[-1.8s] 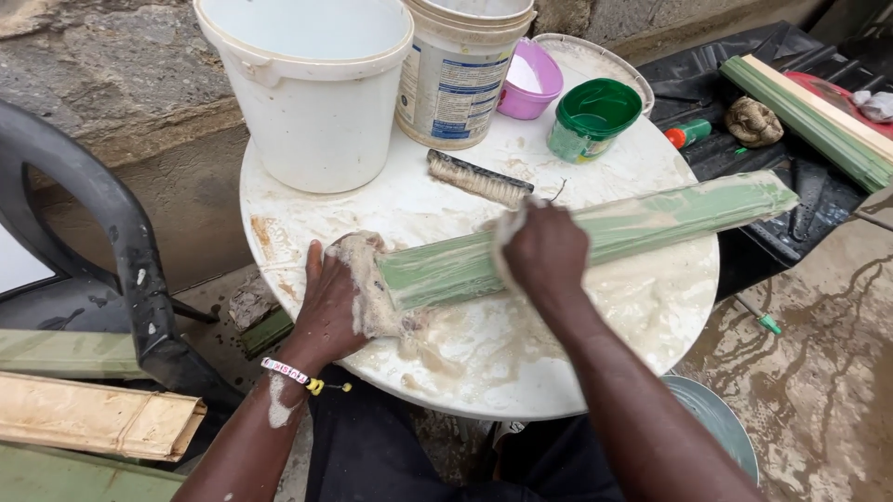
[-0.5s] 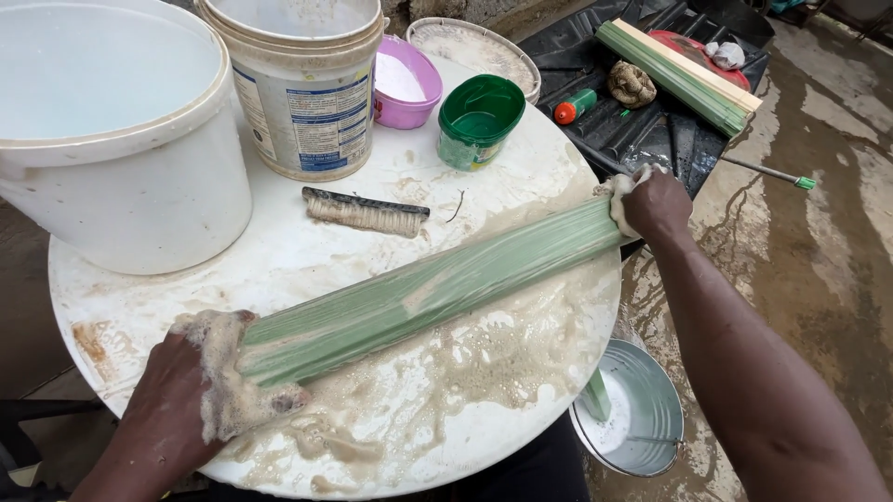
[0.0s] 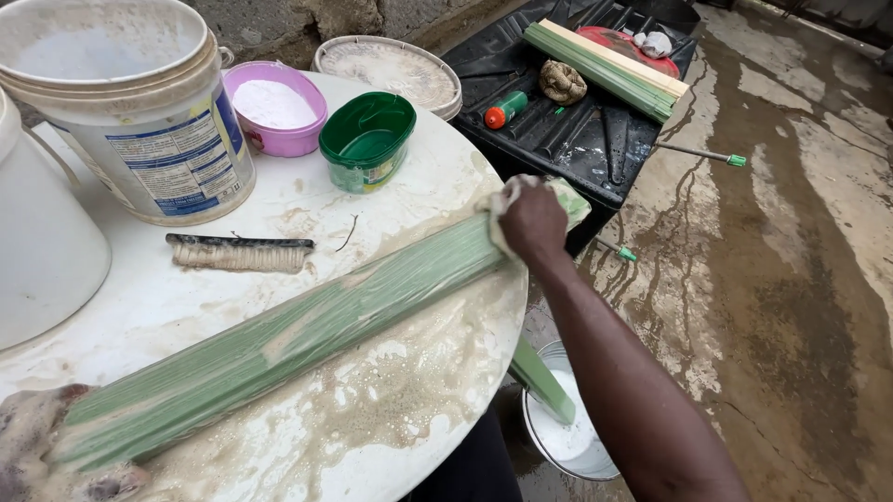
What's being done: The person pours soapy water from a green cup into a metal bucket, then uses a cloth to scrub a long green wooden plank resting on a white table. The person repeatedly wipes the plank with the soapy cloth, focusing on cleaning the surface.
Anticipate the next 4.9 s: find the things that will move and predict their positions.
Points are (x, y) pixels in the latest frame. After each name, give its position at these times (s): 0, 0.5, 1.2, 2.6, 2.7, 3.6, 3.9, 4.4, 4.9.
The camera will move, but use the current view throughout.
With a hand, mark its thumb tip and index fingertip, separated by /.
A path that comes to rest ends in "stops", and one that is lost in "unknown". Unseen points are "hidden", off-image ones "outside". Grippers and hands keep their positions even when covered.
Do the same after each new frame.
long green plank: hidden hidden (347, 321) (338, 305) (347, 302) (316, 332) (318, 329) (324, 325) (337, 312)
soapy beige cloth: (504, 216) (458, 239) (431, 256) (523, 196) (528, 201) (52, 476) (24, 457) (36, 497) outside
right hand: (482, 209)/(490, 209) (449, 230)/(452, 221) (416, 246)/(420, 244) (538, 168)/(539, 193) (526, 175)/(530, 196) (31, 459)/(59, 443) (9, 446)/(47, 429) (22, 491)/(56, 463) (11, 434)/(28, 392)

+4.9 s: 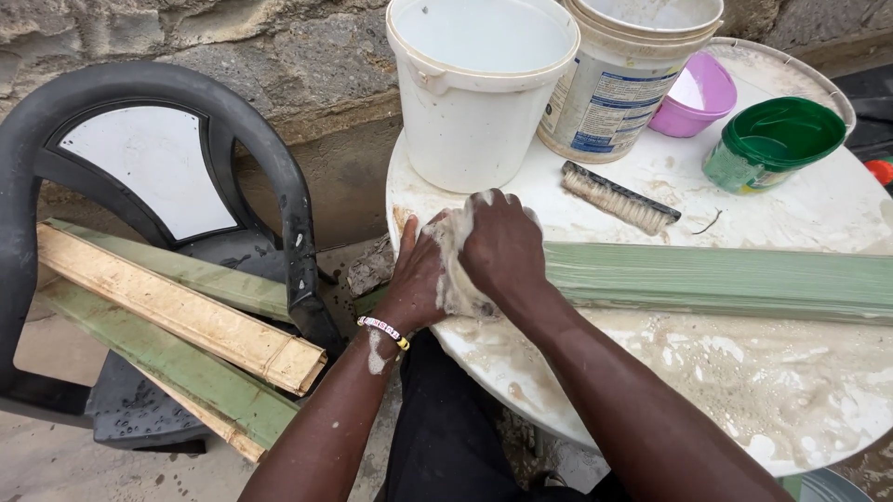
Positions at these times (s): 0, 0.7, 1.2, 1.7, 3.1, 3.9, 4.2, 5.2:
long green plank: (712, 279) (710, 285) (712, 277) (748, 286) (686, 284) (691, 275) stops
soapy beige cloth: (463, 234) (477, 287) (595, 248) (465, 238) (835, 261) (835, 264) (888, 282) (791, 270)
left hand: (478, 304)/(466, 240) (490, 305)/(475, 240) (489, 307)/(473, 235) (486, 306)/(474, 237) (493, 321)/(475, 252) (491, 310)/(472, 243) (491, 309)/(471, 247) (492, 318)/(473, 241)
right hand: (473, 244)/(478, 225) (489, 275)/(492, 264) (594, 248)/(600, 221) (487, 250)/(484, 223) (859, 248)/(858, 239) (826, 261)/(840, 256) (836, 256)/(825, 253) (791, 255)/(829, 253)

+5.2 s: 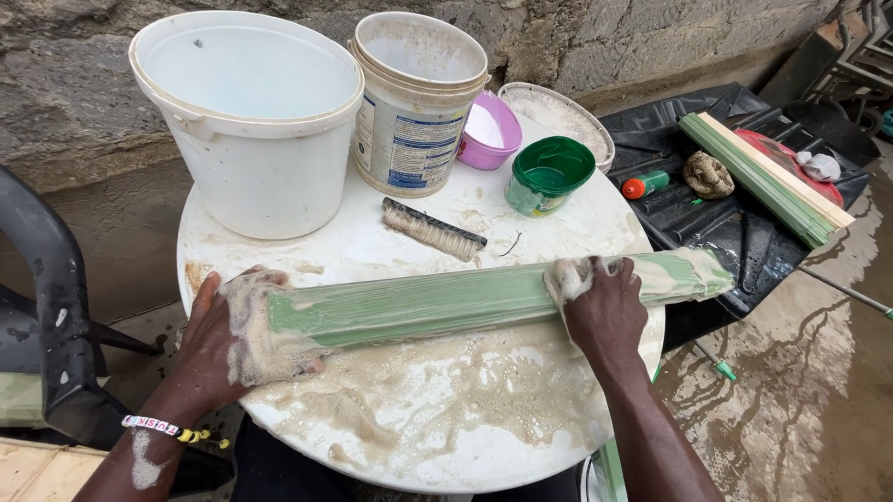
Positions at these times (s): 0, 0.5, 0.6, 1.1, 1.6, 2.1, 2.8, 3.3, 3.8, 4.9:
long green plank: (495, 297) (499, 295) (504, 295) (479, 283) (485, 289) (491, 304) (496, 302) (523, 302) (509, 302) (501, 313)
soapy beige cloth: (569, 280) (568, 217) (572, 163) (573, 139) (574, 112) (583, 290) (676, 278) (274, 316) (554, 274) (516, 300)
left hand: (314, 370)/(286, 289) (309, 372)/(277, 283) (307, 368)/(276, 282) (305, 355)/(281, 277) (313, 369)/(274, 283) (314, 372)/(289, 297) (313, 374)/(287, 303) (303, 365)/(284, 300) (300, 375)/(273, 300) (301, 374)/(276, 300)
right hand: (565, 268)/(593, 263) (564, 219)/(561, 209) (564, 179)/(564, 156) (511, 107)/(515, 104) (554, 104)/(560, 107) (572, 286)/(575, 274) (652, 278)/(665, 257) (301, 328)/(306, 295) (554, 284)/(563, 266) (503, 316)/(512, 276)

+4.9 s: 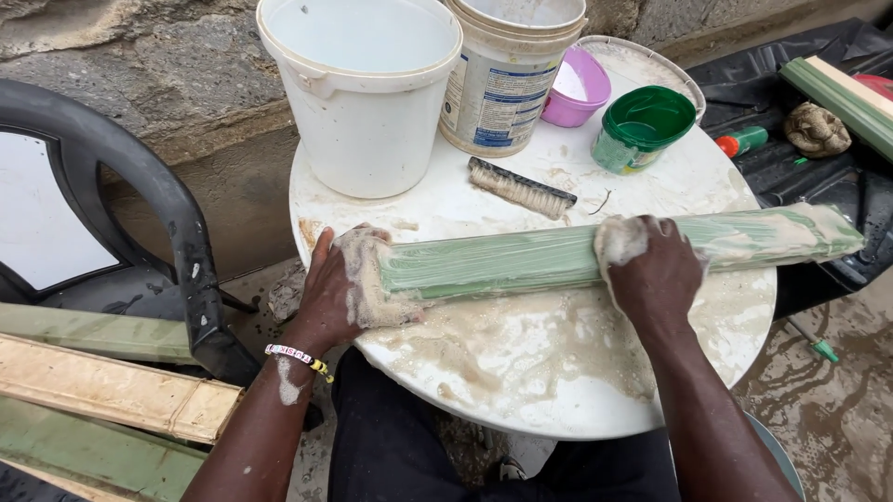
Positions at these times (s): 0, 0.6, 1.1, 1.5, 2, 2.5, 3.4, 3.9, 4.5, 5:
long green plank: (607, 255) (594, 251) (586, 238) (577, 253) (586, 246) (590, 246) (604, 256) (605, 246) (603, 255) (632, 256)
soapy beige cloth: (619, 245) (715, 250) (556, 268) (697, 215) (774, 215) (422, 250) (391, 248) (766, 229) (486, 252) (507, 243)
left hand: (414, 308)/(388, 243) (403, 304)/(380, 240) (410, 310)/(385, 241) (407, 312)/(380, 244) (413, 315)/(387, 244) (379, 314)/(368, 241) (385, 311)/(373, 245) (410, 309)/(382, 243) (399, 300)/(381, 235) (429, 313)/(401, 244)
right hand: (605, 261)/(615, 221) (687, 234)/(717, 227) (559, 271)/(581, 251) (690, 212)/(697, 211) (748, 203)/(772, 208) (434, 244)/(445, 230) (408, 260)/(402, 232) (756, 236)/(765, 217) (476, 266)/(477, 237) (496, 256)/(497, 229)

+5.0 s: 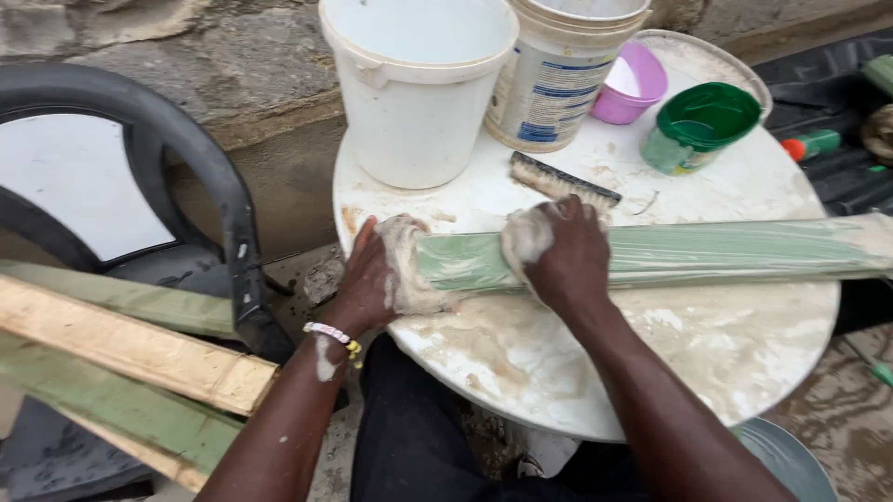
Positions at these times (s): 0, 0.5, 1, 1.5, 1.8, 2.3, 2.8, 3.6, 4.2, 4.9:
long green plank: (656, 254) (603, 247) (595, 251) (595, 245) (593, 253) (588, 268) (586, 261) (581, 254) (646, 267) (637, 263)
soapy beige cloth: (527, 238) (708, 238) (482, 280) (708, 238) (869, 210) (852, 223) (814, 213) (606, 219) (481, 230) (705, 248)
left hand: (448, 307)/(420, 238) (433, 309)/(407, 241) (402, 303)/(379, 239) (425, 306)/(402, 239) unknown
right hand: (516, 251)/(518, 224) (694, 233)/(714, 222) (480, 272)/(480, 252) (719, 233)/(735, 212) (856, 218)/(869, 199) (849, 209)/(869, 219) (840, 198)/(848, 207) (624, 227)/(619, 212) (495, 236)/(502, 218) (686, 246)/(724, 224)

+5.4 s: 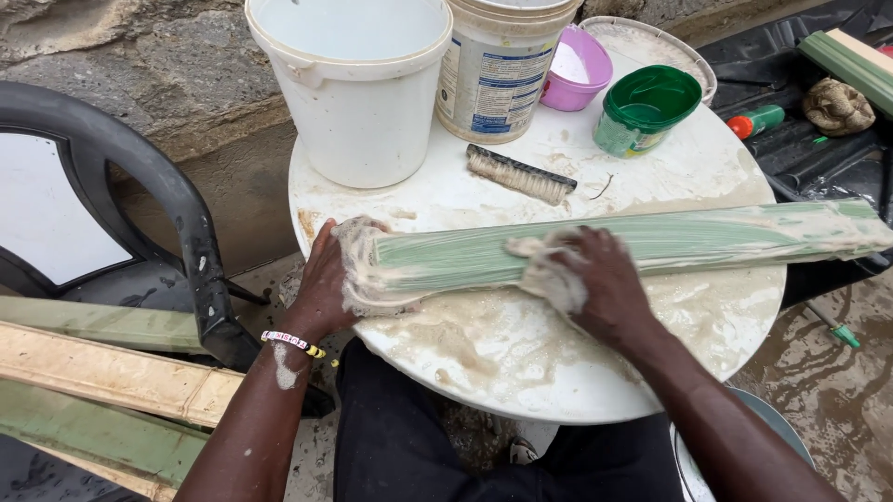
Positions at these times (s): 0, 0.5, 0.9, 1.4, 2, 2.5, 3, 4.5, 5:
long green plank: (621, 244) (620, 238) (582, 246) (568, 241) (553, 236) (584, 238) (589, 230) (608, 243) (622, 247)
soapy beige cloth: (551, 275) (394, 286) (793, 238) (804, 214) (567, 243) (601, 202) (773, 196) (812, 187) (657, 226)
left hand: (402, 306)/(382, 238) (393, 299)/(379, 242) (385, 305)/(384, 240) (350, 262)/(346, 225) (329, 275)/(321, 221) (391, 307)/(386, 236) (367, 207)/(396, 221) (359, 255)/(391, 239) (425, 308)/(402, 252)
right hand: (562, 295)/(544, 266) (423, 294)/(397, 281) (779, 244)/(794, 226) (778, 203)/(805, 189) (566, 242)/(576, 218) (612, 202)/(625, 190) (769, 197)/(786, 174) (818, 196)/(856, 171) (655, 216)/(665, 211)

